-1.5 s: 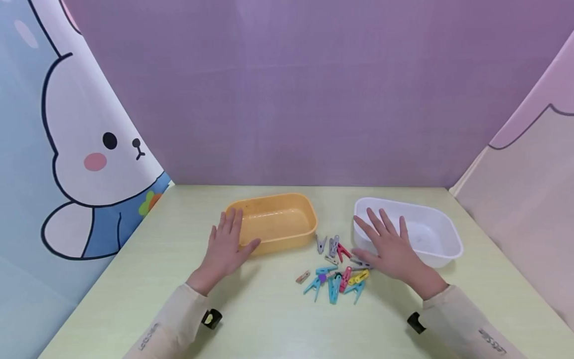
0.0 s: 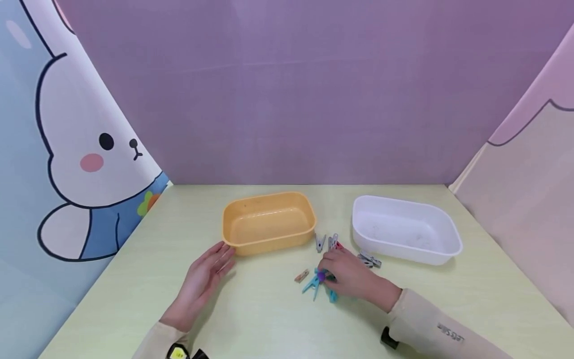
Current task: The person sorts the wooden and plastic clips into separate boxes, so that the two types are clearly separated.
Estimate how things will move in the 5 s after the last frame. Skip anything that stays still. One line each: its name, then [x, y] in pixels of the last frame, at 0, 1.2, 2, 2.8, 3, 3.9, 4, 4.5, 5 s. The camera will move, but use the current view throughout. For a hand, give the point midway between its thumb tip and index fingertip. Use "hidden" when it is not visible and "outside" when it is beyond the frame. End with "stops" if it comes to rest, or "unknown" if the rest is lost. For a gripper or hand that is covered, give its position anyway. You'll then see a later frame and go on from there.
wooden clip with purple heart: [321, 276] [321, 270] [315, 242] [305, 220] [302, 216] [285, 208] [282, 209] [280, 219] [286, 229]
right hand: [320, 280] [319, 272] [312, 246] [301, 223] [299, 219] [281, 210] [279, 212] [280, 220] [283, 224]

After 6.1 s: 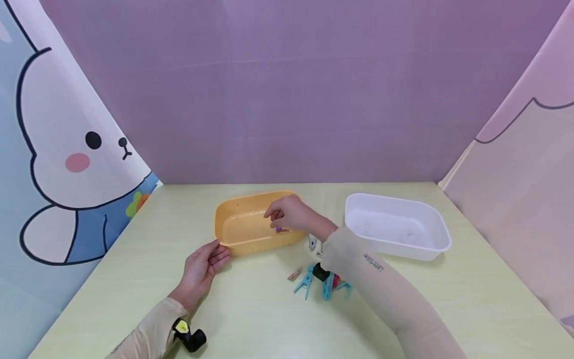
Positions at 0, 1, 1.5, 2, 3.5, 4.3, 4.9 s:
wooden clip with orange heart: [294, 274] [294, 274] [293, 273] [293, 273] [287, 256] [280, 227] [279, 200]
right hand: [266, 223] [282, 267] [290, 275] [291, 275] [284, 260] [276, 224] [272, 203]

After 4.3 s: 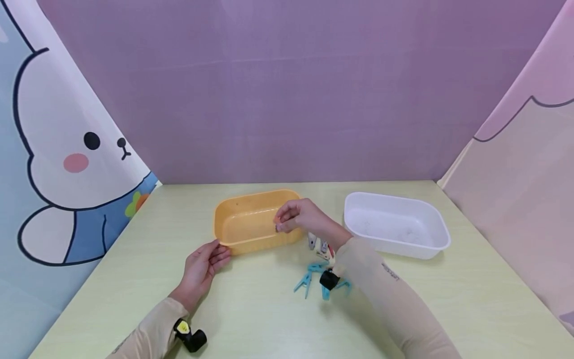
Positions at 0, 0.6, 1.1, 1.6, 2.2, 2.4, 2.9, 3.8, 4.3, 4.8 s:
wooden clip with orange heart: [280, 226] [278, 200] [278, 191] [273, 193] [271, 207] [272, 210] [266, 219] [266, 229] stops
right hand: [275, 224] [271, 203] [271, 195] [270, 195] [267, 207] [268, 209] [266, 221] [266, 216] [274, 207] [290, 209]

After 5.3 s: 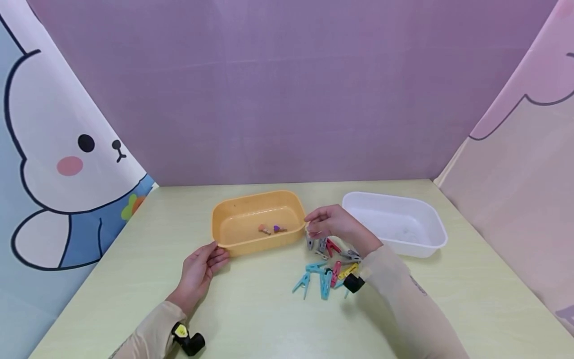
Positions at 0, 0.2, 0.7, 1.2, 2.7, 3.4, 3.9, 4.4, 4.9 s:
wooden clip with dark green heart: [328, 270] [328, 270] [328, 270] [328, 270] [329, 271] [324, 262] [317, 250] [307, 243] [294, 233]
right hand: [306, 225] [310, 233] [320, 257] [323, 267] [328, 272] [322, 260] [313, 247] [302, 237] [291, 227]

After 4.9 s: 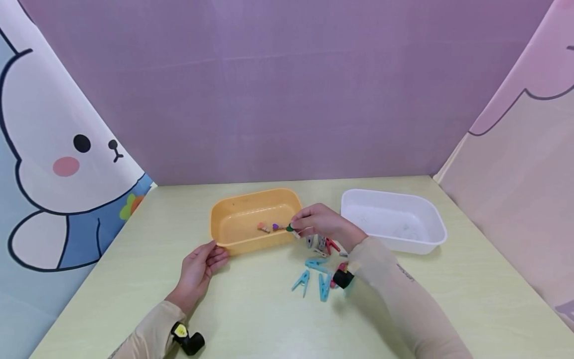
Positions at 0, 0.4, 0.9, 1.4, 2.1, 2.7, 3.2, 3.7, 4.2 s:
wooden clip with dark green heart: [293, 231] [283, 224] [272, 215] [270, 206] [266, 204] [264, 213] [262, 224] stops
right hand: [289, 226] [280, 218] [270, 210] [268, 201] [265, 201] [263, 210] [266, 212] [262, 206] [262, 204]

